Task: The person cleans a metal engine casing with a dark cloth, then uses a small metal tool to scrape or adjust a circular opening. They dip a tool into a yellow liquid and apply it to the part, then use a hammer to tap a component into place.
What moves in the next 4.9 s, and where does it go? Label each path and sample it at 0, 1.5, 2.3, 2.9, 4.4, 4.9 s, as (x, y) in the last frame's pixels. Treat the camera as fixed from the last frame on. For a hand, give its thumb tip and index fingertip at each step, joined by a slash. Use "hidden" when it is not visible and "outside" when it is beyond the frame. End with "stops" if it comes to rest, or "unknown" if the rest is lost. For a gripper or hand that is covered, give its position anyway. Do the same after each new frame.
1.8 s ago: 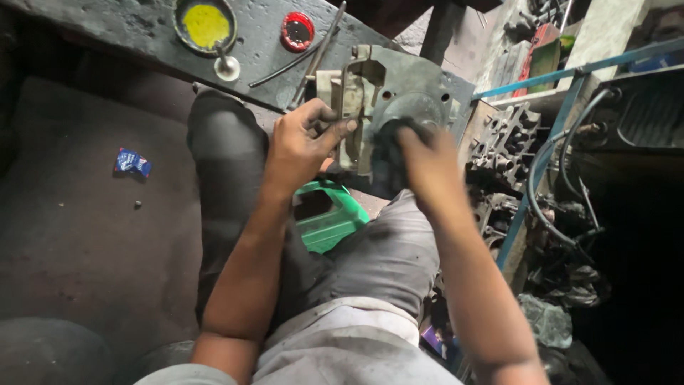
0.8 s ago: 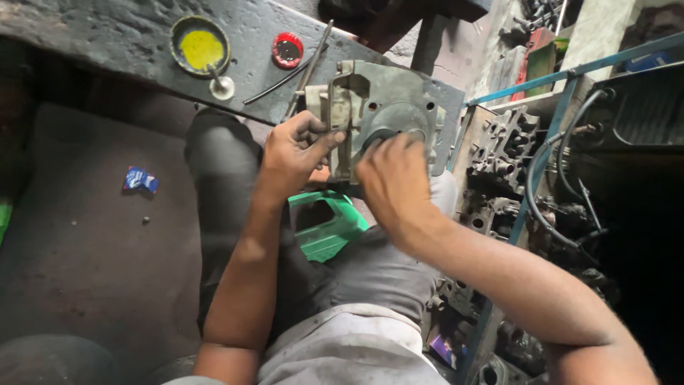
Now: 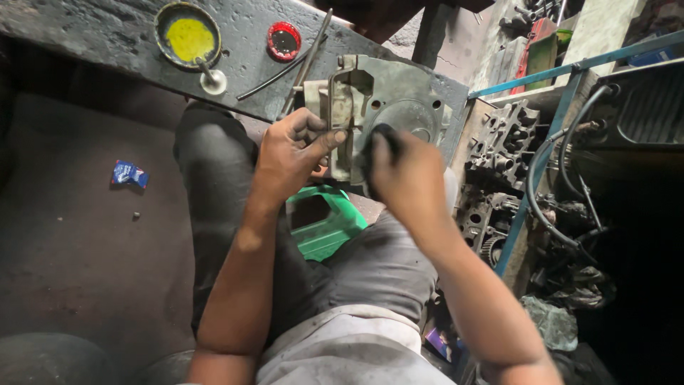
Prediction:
dark cloth: (381, 150) (403, 172) (412, 221) (396, 234) (391, 150) (359, 139)
left hand: (341, 137)/(328, 136) (341, 134)/(324, 129) (337, 128)/(321, 124) (383, 220)/(392, 189) (363, 193)/(363, 200) (361, 191)/(361, 187)
right hand: (380, 139)/(386, 150) (399, 152)/(390, 155) (412, 204)/(404, 198) (403, 256)/(423, 251) (404, 171)/(403, 150) (367, 145)/(375, 144)

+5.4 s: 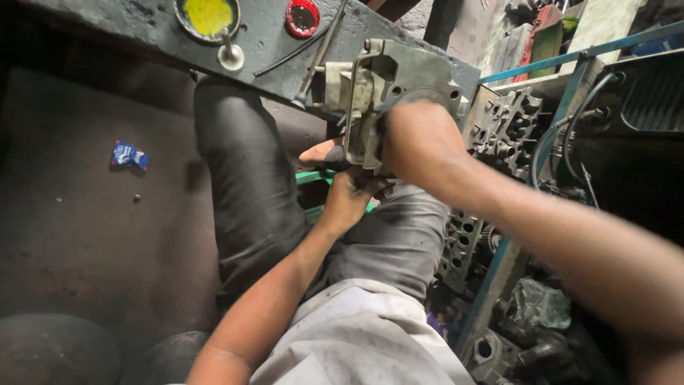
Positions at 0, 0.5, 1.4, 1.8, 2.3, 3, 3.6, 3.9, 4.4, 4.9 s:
dark cloth: (389, 115) (401, 128) (385, 108) (368, 123) (400, 189) (414, 255) (420, 247) (412, 224) (375, 228) (394, 217)
left hand: (379, 182)/(382, 179) (383, 179)/(385, 179) (389, 183)/(387, 184) (384, 183)/(384, 182) (347, 180)/(345, 171) (413, 267)/(420, 227) (400, 271)/(396, 254) (367, 229)/(368, 224) (319, 180)/(372, 180) (358, 175)/(348, 169)
right hand: (393, 146)/(397, 141) (423, 155)/(415, 129) (405, 148)/(408, 147) (406, 154)/(411, 153) (426, 194)/(416, 198) (429, 241)/(419, 227) (457, 229)/(464, 218) (471, 217)/(482, 215) (394, 258)/(422, 210) (416, 227)/(404, 209)

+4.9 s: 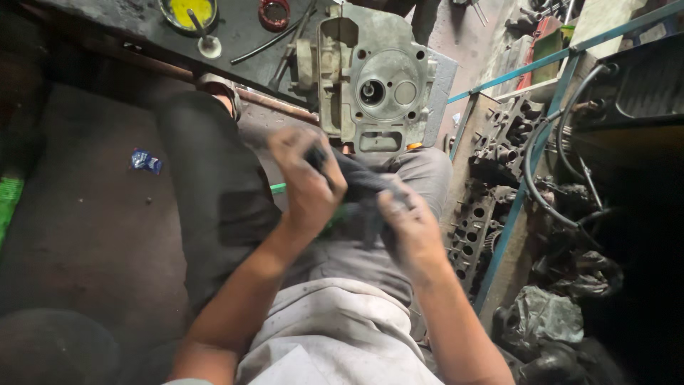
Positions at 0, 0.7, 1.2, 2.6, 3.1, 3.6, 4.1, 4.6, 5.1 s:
dark cloth: (361, 187) (376, 106) (391, 143) (364, 96) (363, 216) (348, 233) (379, 237) (371, 231) (376, 228)
metal engine valve: (206, 42) (206, 42) (206, 42) (206, 42) (206, 42) (206, 42) (206, 42) (218, 106) (364, 231)
left hand: (325, 147)/(311, 135) (372, 167)/(371, 168) (361, 168)/(369, 157) (369, 170)/(367, 167) (346, 213)/(356, 186) (340, 229)/(338, 227) (254, 92)/(206, 61) (231, 113)/(231, 110) (355, 221)/(363, 218)
right hand: (384, 198)/(375, 184) (375, 135)/(381, 127) (392, 128)/(383, 130) (365, 119)/(379, 115) (366, 229)/(364, 229) (362, 259)/(367, 209) (418, 281)/(408, 260) (417, 236)/(394, 208) (378, 258)/(367, 215)

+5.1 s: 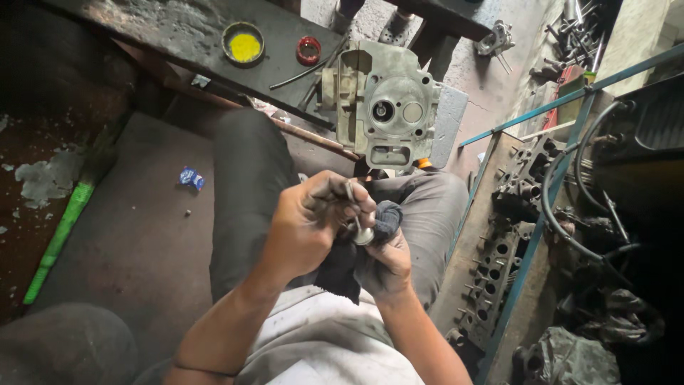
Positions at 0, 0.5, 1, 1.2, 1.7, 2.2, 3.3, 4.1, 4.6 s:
dark cloth: (376, 227) (397, 211) (395, 213) (416, 195) (439, 104) (441, 115) stops
metal engine valve: (359, 219) (363, 213) (362, 205) (333, 190) (270, 147) (301, 165) (291, 158) (293, 151) (373, 199)
left hand: (349, 206)/(354, 201) (356, 201)/(363, 188) (365, 192)/(350, 181) (325, 169)/(316, 157) (265, 124)/(252, 113) (299, 147)/(294, 133) (286, 137)/(278, 123) (287, 125)/(290, 116) (377, 184)/(371, 171)
right hand: (372, 246)/(365, 210) (391, 226)/(377, 198) (381, 220)/(379, 200) (407, 193)/(411, 168) (443, 107)/(450, 95) (466, 10)/outside (455, 7)/outside (475, 134)/(447, 109) (412, 229)/(424, 196)

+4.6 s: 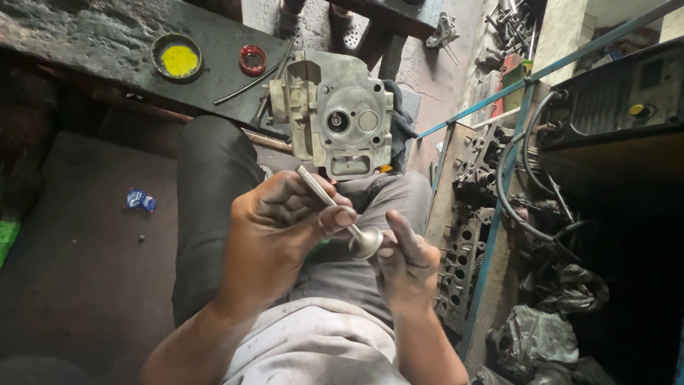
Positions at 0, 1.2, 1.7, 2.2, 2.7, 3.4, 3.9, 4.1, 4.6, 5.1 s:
metal engine valve: (342, 217) (344, 235) (345, 229) (340, 227) (337, 224) (303, 203) (298, 202) (297, 203) (306, 207) (326, 231)
left hand: (341, 211)/(334, 198) (358, 240)/(335, 223) (333, 236)/(346, 215) (342, 229)/(334, 217) (333, 219)/(328, 205) (310, 196)/(292, 190) (307, 195)/(287, 190) (304, 198)/(284, 193) (316, 203)/(295, 194) (323, 226)/(316, 216)
right hand: (383, 244)/(391, 210) (367, 258)/(382, 244) (371, 251)/(374, 226) (365, 253)/(371, 230) (361, 246)/(365, 223) (400, 132)/(403, 126) (402, 125)/(405, 125) (399, 122)/(409, 134) (421, 154)/(427, 133) (348, 240)/(347, 226)

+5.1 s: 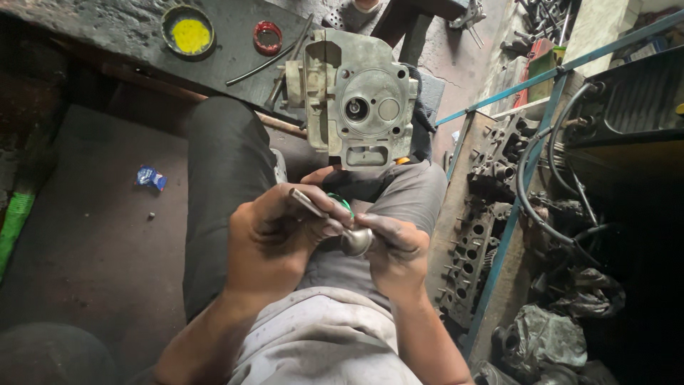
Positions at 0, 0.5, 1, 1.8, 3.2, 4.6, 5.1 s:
metal engine valve: (337, 225) (336, 220) (351, 208) (381, 116) (355, 114) stops
left hand: (336, 221)/(330, 211) (330, 212)/(326, 204) (335, 230)/(344, 218) (275, 143)/(274, 139) (265, 137)/(264, 130) (356, 115)/(304, 71) (287, 107)/(249, 80)
right hand: (359, 235)/(359, 220) (359, 236)/(362, 218) (368, 215)/(401, 159) (371, 126)/(394, 114) (352, 151)/(370, 108) (393, 171)/(404, 151) (405, 176)/(410, 169)

